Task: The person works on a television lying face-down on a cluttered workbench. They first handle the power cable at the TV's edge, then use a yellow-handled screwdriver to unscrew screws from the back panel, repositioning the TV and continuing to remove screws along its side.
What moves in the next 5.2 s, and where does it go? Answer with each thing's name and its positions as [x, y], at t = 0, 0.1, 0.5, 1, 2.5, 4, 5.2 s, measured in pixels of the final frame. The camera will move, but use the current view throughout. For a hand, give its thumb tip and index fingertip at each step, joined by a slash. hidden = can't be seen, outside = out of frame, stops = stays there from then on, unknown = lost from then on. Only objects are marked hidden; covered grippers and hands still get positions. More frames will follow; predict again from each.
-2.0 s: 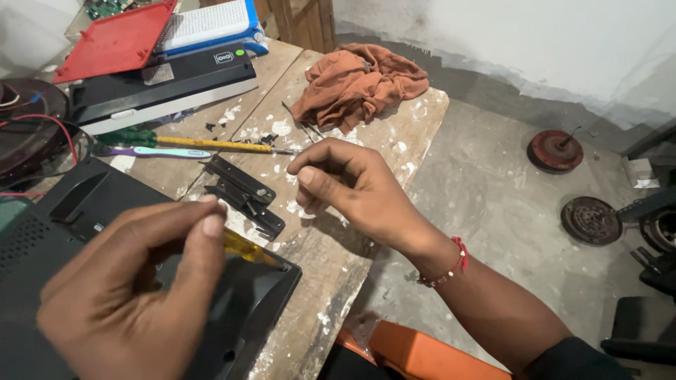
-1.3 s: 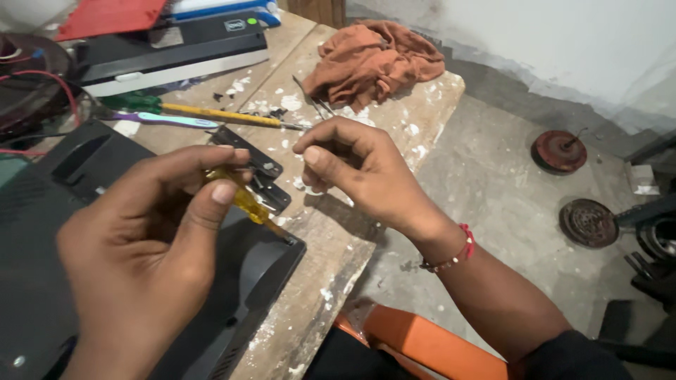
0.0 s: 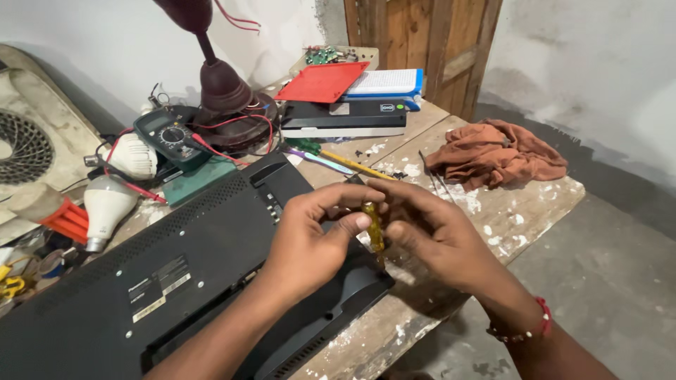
yellow-handled screwdriver: [374, 229] [377, 229] [382, 227] [385, 233] [378, 231] [373, 233] [418, 191]
left hand: [367, 220]/[379, 199] [370, 222]/[381, 196] [349, 233]/[342, 212] [372, 285]/[365, 270] [385, 257]/[380, 256] [375, 259]/[381, 255] [364, 311]/[346, 272]
right hand: [389, 229]/[375, 186] [382, 234]/[368, 181] [383, 235]/[364, 212] [382, 254]/[379, 223] [378, 243]/[366, 222] [374, 239]/[372, 215] [417, 169]/[404, 162]

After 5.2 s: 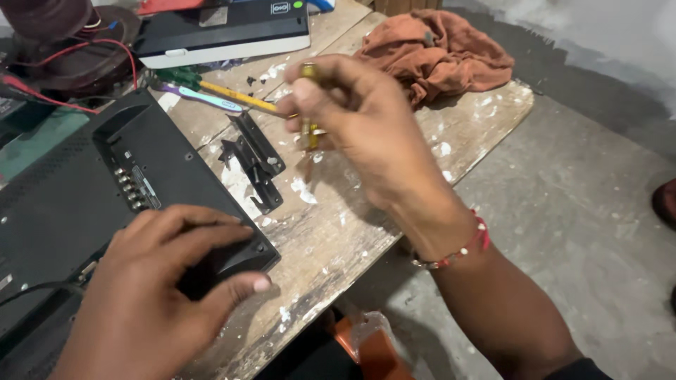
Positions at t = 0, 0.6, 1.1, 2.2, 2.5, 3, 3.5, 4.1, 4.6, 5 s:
yellow-handled screwdriver: [309, 118] [315, 141] [263, 156] [241, 164] [229, 166] [231, 171] [209, 190] [215, 188] [185, 212] [211, 194]
left hand: [261, 281]/[238, 235] [257, 284]/[233, 237] [262, 275]/[215, 239] [263, 266]/[210, 230] stops
right hand: [298, 85]/[287, 77] [305, 112]/[293, 102] [260, 138]/[236, 118] [235, 140]/[207, 127] [218, 140]/[191, 127] [221, 149]/[194, 142] [195, 208]/[174, 157] [204, 188]/[180, 163] [176, 230]/[106, 196] [200, 200]/[164, 175]

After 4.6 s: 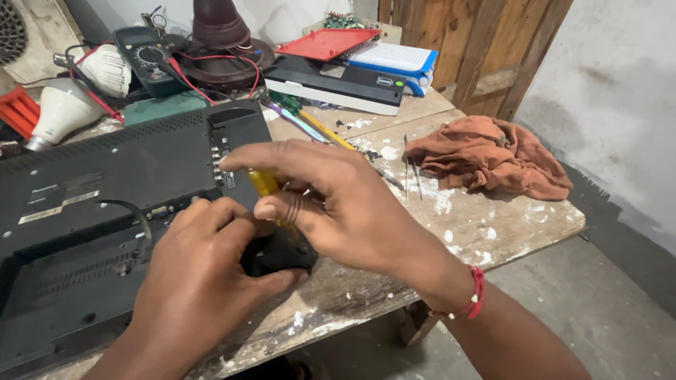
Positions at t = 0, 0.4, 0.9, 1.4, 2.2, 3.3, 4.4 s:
yellow-handled screwdriver: [275, 201] [296, 197] [278, 184] [280, 201] [295, 192] [279, 183] [278, 179]
right hand: [260, 212]/[232, 164] [285, 197]/[272, 168] [248, 200]/[235, 152] [272, 213]/[230, 174] [309, 195]/[260, 151] [272, 216]/[260, 119] [262, 191]/[243, 147]

